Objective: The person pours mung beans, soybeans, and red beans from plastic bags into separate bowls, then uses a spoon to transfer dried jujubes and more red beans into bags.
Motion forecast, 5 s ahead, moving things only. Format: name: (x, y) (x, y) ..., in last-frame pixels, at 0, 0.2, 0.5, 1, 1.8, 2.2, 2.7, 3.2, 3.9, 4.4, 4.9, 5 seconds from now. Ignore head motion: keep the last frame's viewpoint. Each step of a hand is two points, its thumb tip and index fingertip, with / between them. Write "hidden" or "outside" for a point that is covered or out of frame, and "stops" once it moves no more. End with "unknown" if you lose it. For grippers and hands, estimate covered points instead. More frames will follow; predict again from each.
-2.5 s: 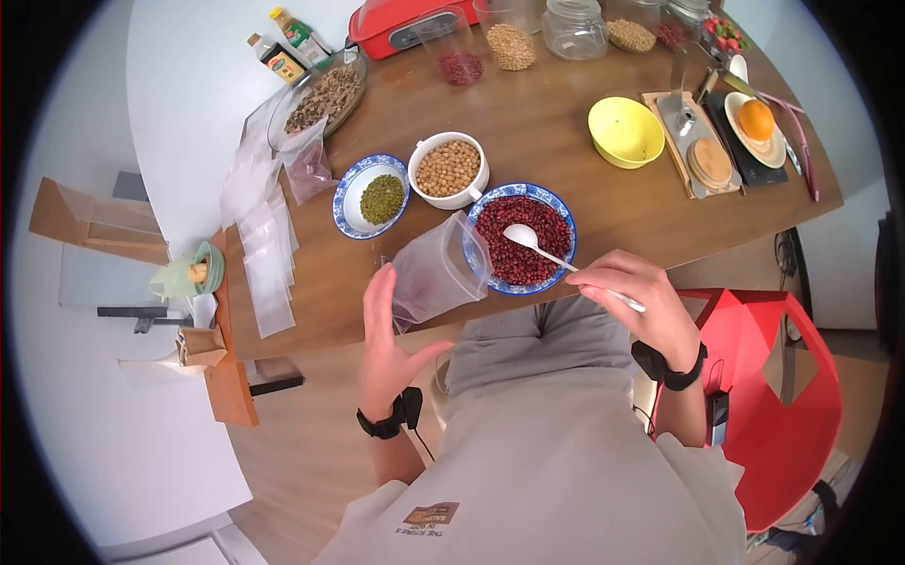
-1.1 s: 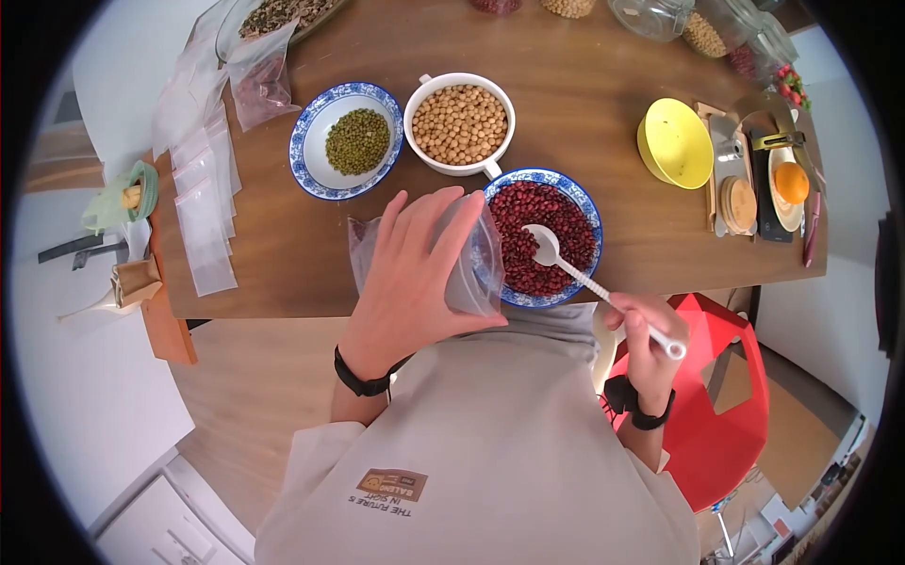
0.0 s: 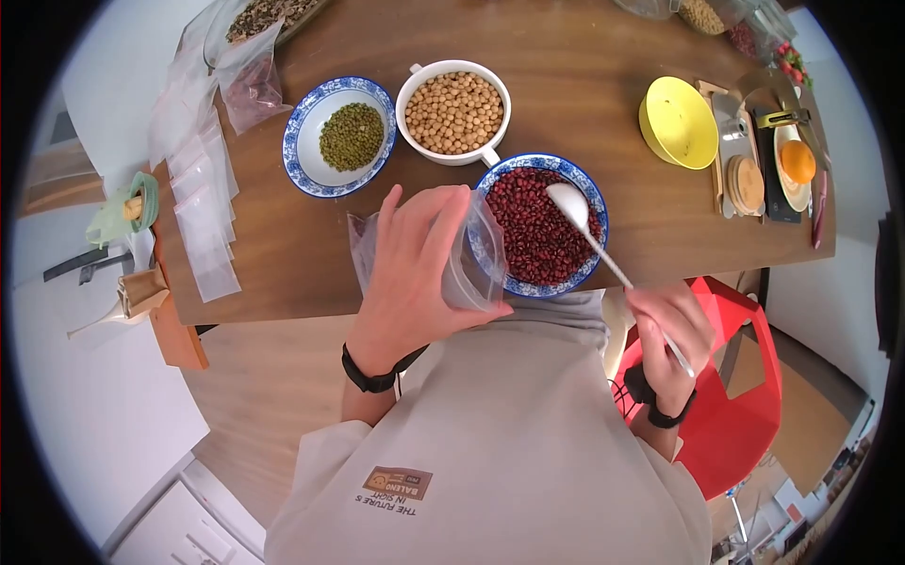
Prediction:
white long-handled spoon: (611, 264) (602, 269) (612, 263) (533, 324) (606, 270) (579, 294) (608, 269) (609, 269) (545, 322) (599, 274) (584, 288) (559, 313)
right hand: (626, 323)/(630, 301) (622, 306)/(620, 289) (650, 282)/(633, 270) (561, 352)/(554, 331) (623, 299)/(616, 284) (632, 321)/(609, 307) (631, 313)/(629, 296) (629, 297)/(622, 284) (567, 363)/(559, 349) (618, 300)/(615, 285) (643, 312)/(619, 296) (607, 328)/(593, 308)

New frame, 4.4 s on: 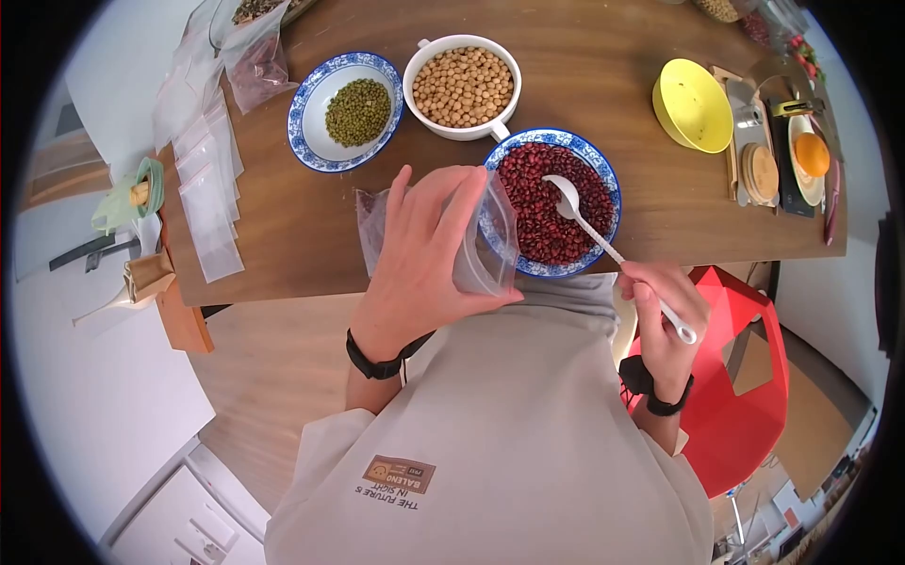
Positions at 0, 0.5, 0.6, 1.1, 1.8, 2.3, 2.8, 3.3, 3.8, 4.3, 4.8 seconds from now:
white long-handled spoon: (612, 253) (597, 267) (570, 291) (624, 237) (612, 259) (584, 281) (611, 255) (577, 292) (621, 251) (612, 254) (567, 301)
right hand: (632, 281)/(628, 266) (658, 294)/(632, 276) (620, 309)/(606, 288) (641, 278)/(639, 262) (669, 285)/(647, 270) (614, 323)/(609, 306) (632, 283)/(626, 268) (622, 317)/(604, 301) (639, 295)/(637, 280) (639, 278)/(628, 266) (606, 325)/(598, 306)

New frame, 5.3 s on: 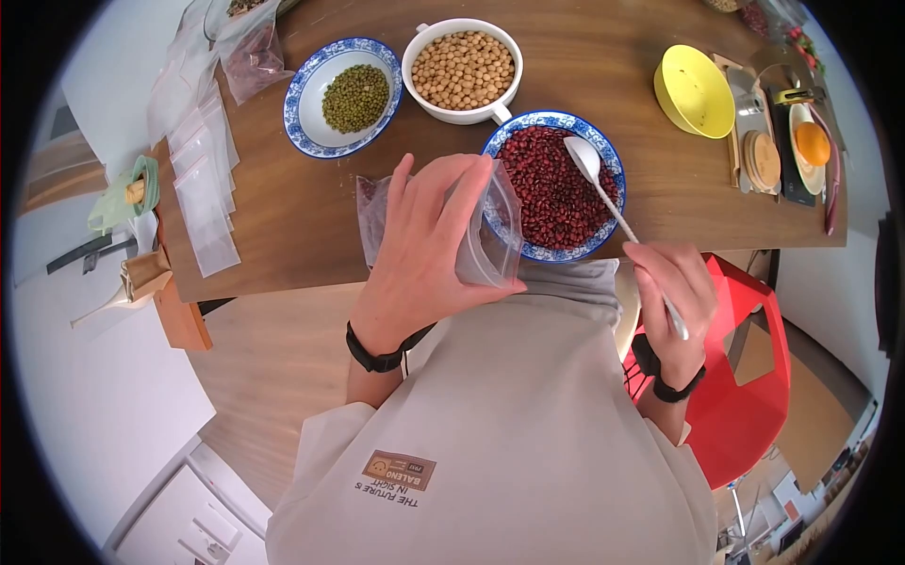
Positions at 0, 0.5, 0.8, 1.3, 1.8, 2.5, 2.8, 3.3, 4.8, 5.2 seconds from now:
white long-handled spoon: (622, 225) (626, 234) (582, 283) (620, 233) (620, 235) (590, 283) (625, 224) (629, 232) (624, 236) (556, 300)
right hand: (636, 268)/(634, 249) (661, 262)/(646, 245) (617, 313)/(603, 294) (636, 284)/(635, 263) (649, 263)/(638, 250) (615, 325)/(613, 309) (644, 264)/(641, 248) (670, 257)/(655, 240) (673, 265)/(655, 247) (588, 333)/(578, 319)

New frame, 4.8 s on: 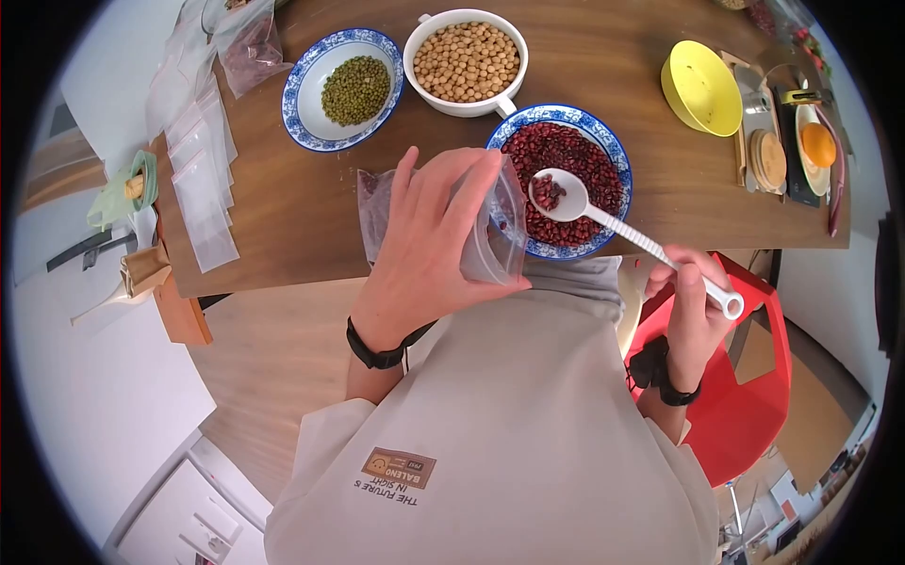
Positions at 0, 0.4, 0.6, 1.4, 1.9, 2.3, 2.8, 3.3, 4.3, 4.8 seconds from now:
white long-handled spoon: (631, 234) (561, 299) (628, 241) (629, 245) (592, 280) (614, 227) (630, 249) (593, 275) (597, 276) (636, 233)
right hand: (680, 265)/(662, 246) (593, 334)/(584, 319) (648, 290)/(644, 274) (681, 278)/(659, 262) (618, 318)/(614, 306) (638, 263)/(632, 244) (677, 279)/(661, 264) (620, 319)/(615, 303) (630, 311)/(624, 287) (650, 278)/(651, 260)

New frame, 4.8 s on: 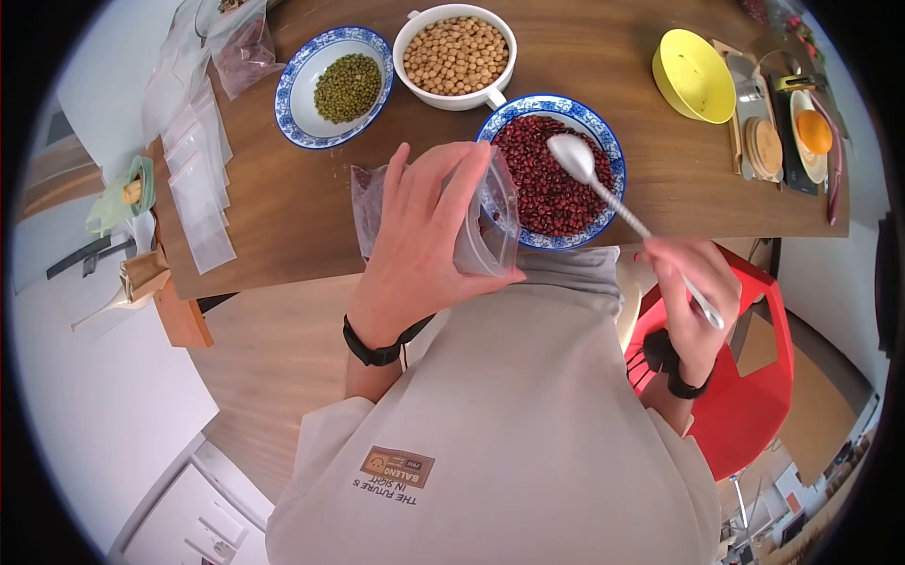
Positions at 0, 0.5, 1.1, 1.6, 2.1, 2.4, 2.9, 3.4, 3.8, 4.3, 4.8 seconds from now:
white long-handled spoon: (631, 220) (624, 221) (556, 288) (611, 213) (617, 213) (600, 257) (629, 210) (611, 223) (591, 265) (619, 205) (616, 221)
right hand: (647, 266)/(646, 247) (654, 245)/(644, 228) (590, 323)/(574, 309) (636, 249)/(631, 231) (658, 239)/(643, 220) (649, 290)/(636, 270) (649, 260)/(643, 242) (647, 250)/(636, 232) (631, 305)/(623, 286) (641, 246)/(638, 227) (655, 249)/(645, 232)

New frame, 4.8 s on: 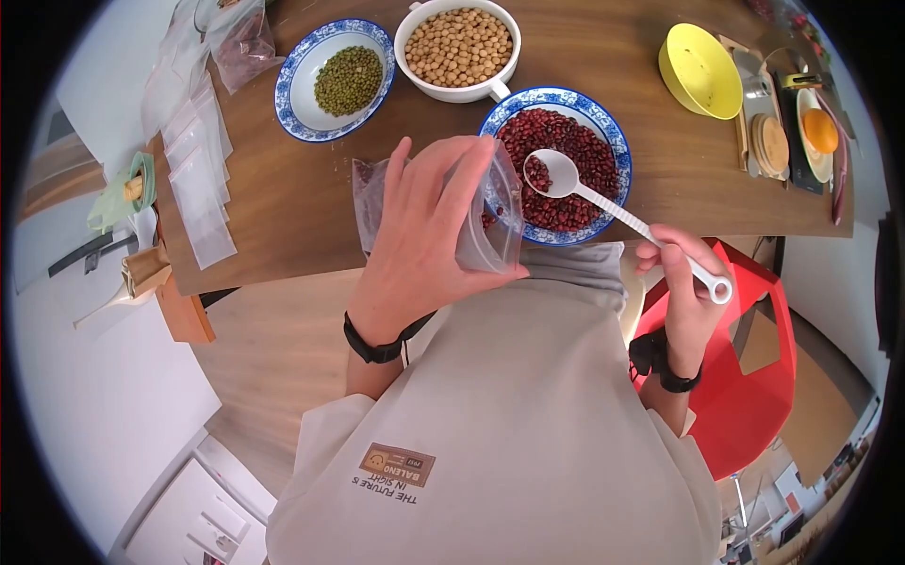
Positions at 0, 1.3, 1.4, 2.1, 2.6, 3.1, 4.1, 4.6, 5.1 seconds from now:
white long-handled spoon: (622, 216) (613, 221) (620, 217) (637, 213) (619, 220) (638, 205) (560, 278) (622, 214) (626, 238)
clear zip bag with red beans: (437, 205) (440, 206) (442, 206) (285, 240) (448, 190) (449, 184) (446, 193) stops
left hand: (518, 275)/(486, 141) (516, 273)/(481, 143) (508, 269)/(471, 140) (237, 303)/(193, 220) (509, 248)/(456, 113) (525, 260)/(494, 116) (529, 256)/(496, 122) (527, 263)/(486, 126) (529, 265)/(492, 128)
right hand: (662, 246)/(651, 229) (637, 270)/(629, 246) (644, 264)/(639, 241) (670, 259)/(664, 241) (644, 264)/(638, 242) (655, 257)/(656, 234) (591, 313)/(579, 295) (644, 250)/(641, 230) (672, 274)/(660, 254)

